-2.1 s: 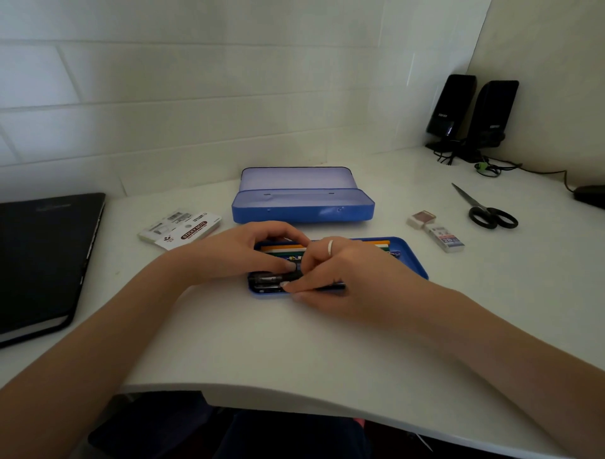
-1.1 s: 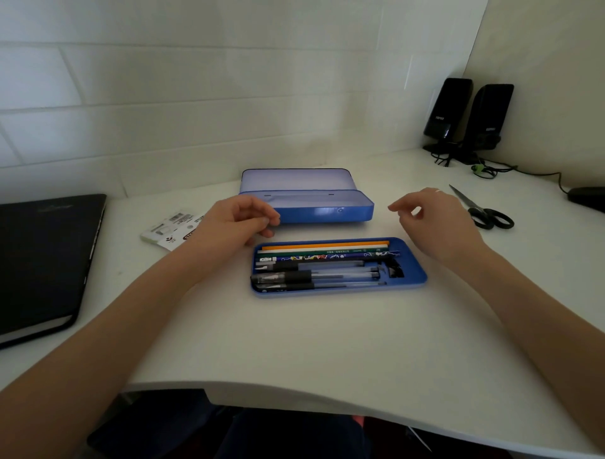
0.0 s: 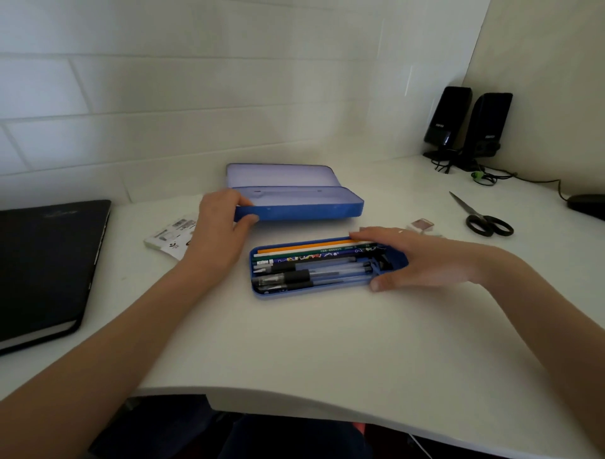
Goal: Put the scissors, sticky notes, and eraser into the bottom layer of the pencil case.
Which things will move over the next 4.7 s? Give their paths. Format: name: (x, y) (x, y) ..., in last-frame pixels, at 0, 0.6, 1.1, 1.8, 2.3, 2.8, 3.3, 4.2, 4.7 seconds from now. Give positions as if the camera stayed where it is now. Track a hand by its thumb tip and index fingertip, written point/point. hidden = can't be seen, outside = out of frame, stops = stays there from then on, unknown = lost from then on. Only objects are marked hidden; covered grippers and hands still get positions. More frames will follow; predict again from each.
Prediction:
blue tin pencil case: (294, 197) (317, 194) (334, 228) (357, 260) stops
blue tray with pens: (329, 266) hidden hidden (328, 202) (328, 202) (328, 202) (328, 202) (328, 202) hidden
black-handled scissors: (482, 219) (482, 219) (482, 219) (482, 219) (482, 219) (471, 213) (465, 210) (390, 205) (356, 278)
white sticky note packs: (173, 238) (173, 238) (173, 238) (173, 238) (219, 221) (276, 219) (252, 231) stops
left hand: (251, 212)/(247, 206) (265, 218)/(264, 214) (292, 257)/(286, 257) (247, 217)/(250, 205) (241, 219)/(200, 201) (300, 231)/(273, 202) (273, 234)/(241, 213) stops
right hand: (366, 284)/(347, 232) (407, 202)/(397, 190) (403, 221)/(391, 196) (415, 239)/(387, 211) (421, 211)/(397, 211) (453, 188)/(435, 183) (468, 220)/(463, 217) (406, 181)/(403, 189) (363, 257)/(367, 263)

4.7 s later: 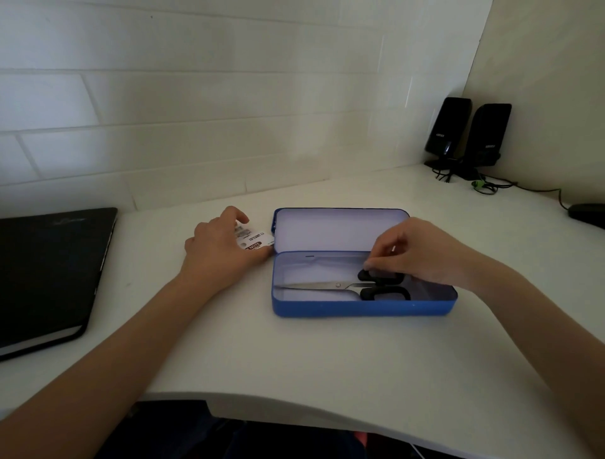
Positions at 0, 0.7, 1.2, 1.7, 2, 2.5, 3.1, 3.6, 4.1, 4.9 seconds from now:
black-handled scissors: (354, 286) (362, 287) (362, 287) (379, 287) (374, 287) (374, 286) (368, 286) stops
white sticky note packs: (251, 238) (302, 235) (318, 271) (323, 280) (325, 284) (324, 283) (322, 281) (313, 281) (315, 286) (315, 286)
small eraser in brown sleeve: (425, 233) (425, 233) (425, 233) (425, 233) (425, 233) (425, 234) (425, 235) (439, 207) (373, 233) (401, 267)
left hand: (272, 239)/(247, 218) (320, 260)/(308, 205) (338, 297)/(346, 252) (335, 290)/(349, 265) (325, 271)/(347, 253) (323, 280)/(349, 260) (329, 284)/(347, 267) (328, 278)/(341, 267) (340, 230)/(343, 217) (407, 263)/(410, 247)
right hand: (363, 265)/(367, 271) (395, 214)/(397, 220) (375, 257)/(373, 256) (376, 293)/(368, 275) (368, 293)/(357, 279) (374, 289)/(354, 279) (417, 239)/(409, 228) (427, 210)/(422, 203) (359, 249)/(358, 216) (408, 235)/(417, 236)

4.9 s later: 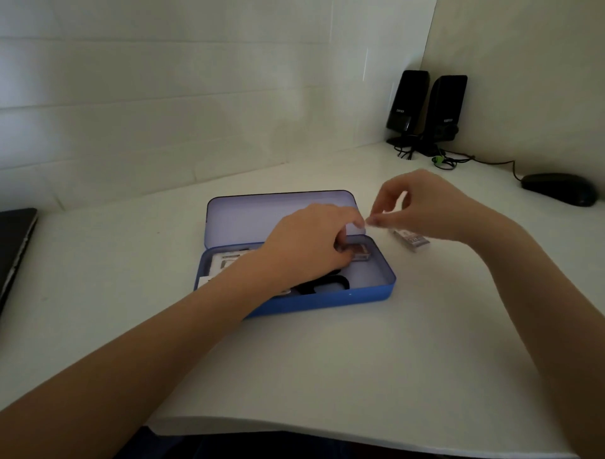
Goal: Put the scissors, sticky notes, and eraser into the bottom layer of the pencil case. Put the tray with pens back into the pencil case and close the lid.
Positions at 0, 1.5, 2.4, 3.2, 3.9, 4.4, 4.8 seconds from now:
blue tin pencil case: (293, 257) (293, 257) (293, 257) (293, 257) (294, 259) (364, 251) (395, 243)
blue tray with pens: hidden hidden hidden hidden hidden (258, 211) (271, 213)
white 2B eraser in printed sleeve: (410, 238) (369, 275) (374, 278) stops
left hand: (364, 247)/(367, 230) (331, 210)/(335, 213) (322, 211)/(328, 214) (290, 279)/(324, 229) (223, 187)/(239, 171) (233, 224)/(248, 184) (275, 229)/(249, 184)
right hand: (364, 218)/(374, 218) (351, 263)/(372, 257) (333, 286)/(343, 275) (343, 270)/(349, 273) (362, 235)/(382, 243) (419, 230)/(422, 231) (447, 226)/(448, 225)

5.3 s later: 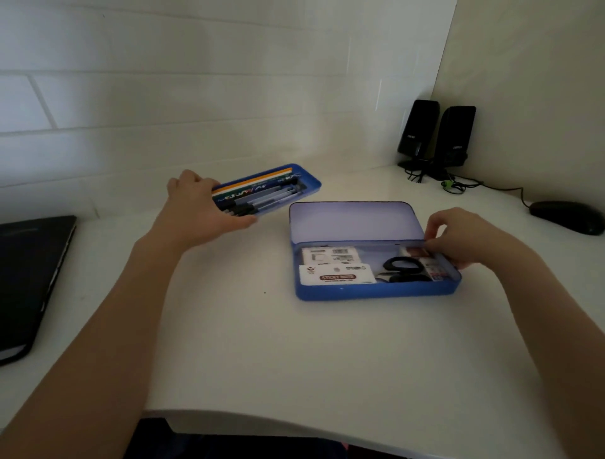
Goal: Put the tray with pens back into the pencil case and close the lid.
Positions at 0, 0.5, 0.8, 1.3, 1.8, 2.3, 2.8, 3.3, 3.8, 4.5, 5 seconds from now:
blue tin pencil case: (369, 256) (317, 265) (316, 258) (316, 256) (335, 252) (340, 248) stops
blue tray with pens: (260, 192) (328, 240) (320, 255) (320, 258) (340, 255) stops
clear pen with black grip: (267, 201) (267, 201) (267, 201) (267, 201) (267, 201) (267, 201) (267, 201) (267, 201) (329, 263) (327, 255) (330, 260)
left hand: (256, 218)/(225, 196) (306, 261)/(300, 219) (286, 273)/(296, 238) (280, 289)/(293, 247) (305, 281)/(312, 233) (278, 241)/(268, 235) (275, 243)/(273, 243) (277, 239)/(275, 239) (281, 261)/(281, 256) (278, 253)/(278, 253) (281, 263)/(282, 260)
right hand: (420, 243)/(428, 244) (396, 242)/(385, 248) (379, 233)/(383, 242) (368, 238)/(382, 243) (382, 237)/(392, 238) (367, 253)/(375, 253) (369, 257)/(375, 260) (367, 255)/(371, 258) (370, 269)/(373, 266) (366, 242)/(374, 268) (365, 241)/(377, 262)

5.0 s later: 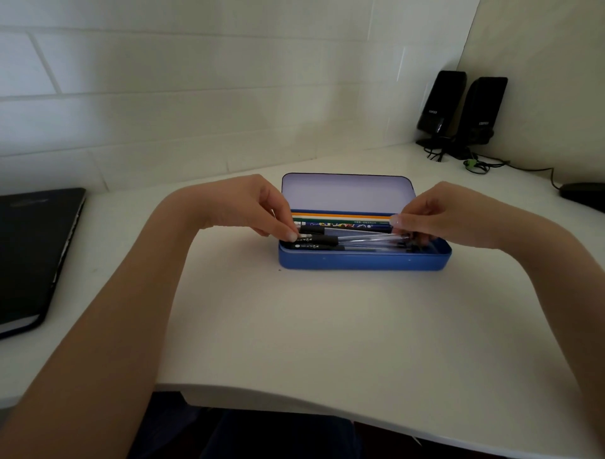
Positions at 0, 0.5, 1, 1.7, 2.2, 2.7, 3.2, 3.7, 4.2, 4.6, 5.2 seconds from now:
left hand: (297, 240)/(298, 236) (298, 241)/(299, 236) (300, 241)/(299, 239) (295, 235)/(299, 226) (293, 237)/(301, 228) (294, 220)/(298, 219) (293, 221)/(290, 221) (292, 241)/(280, 225) (294, 215)/(279, 214) (295, 210)/(278, 210) (290, 215)/(283, 196)
right hand: (386, 219)/(399, 242) (385, 242)/(391, 251) (386, 241)/(395, 248) (387, 239)/(390, 239) (381, 238)/(383, 234) (384, 236)/(382, 231) (379, 228)/(380, 219) (370, 247)/(385, 241) (378, 205)/(368, 207) (344, 241)/(323, 216) (392, 195)/(394, 172)

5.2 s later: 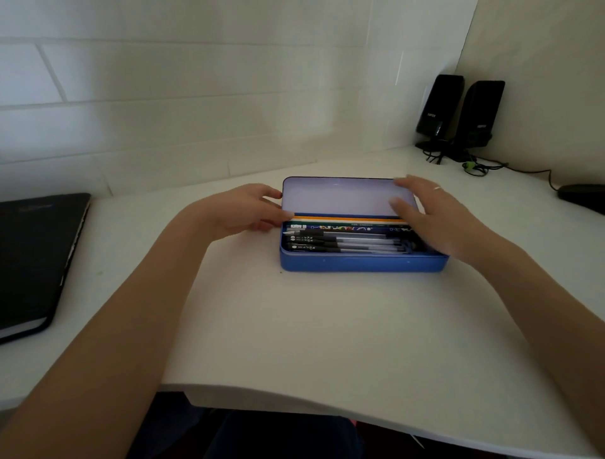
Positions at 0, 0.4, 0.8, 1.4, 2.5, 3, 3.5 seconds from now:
blue tin pencil case: (359, 229) (361, 226) (364, 229) (363, 242) (264, 231) (152, 198) (152, 189)
left hand: (291, 218)/(284, 200) (291, 226)/(285, 202) (286, 230)/(292, 213) (332, 213)/(335, 212) (258, 251)/(250, 206) (171, 216)/(137, 184) (171, 208)/(137, 178)
right hand: (391, 198)/(393, 176) (412, 177)/(409, 177) (447, 158)/(421, 182) (384, 199)/(377, 209) (272, 246)/(275, 203) (167, 210)/(165, 177) (167, 203)/(168, 175)

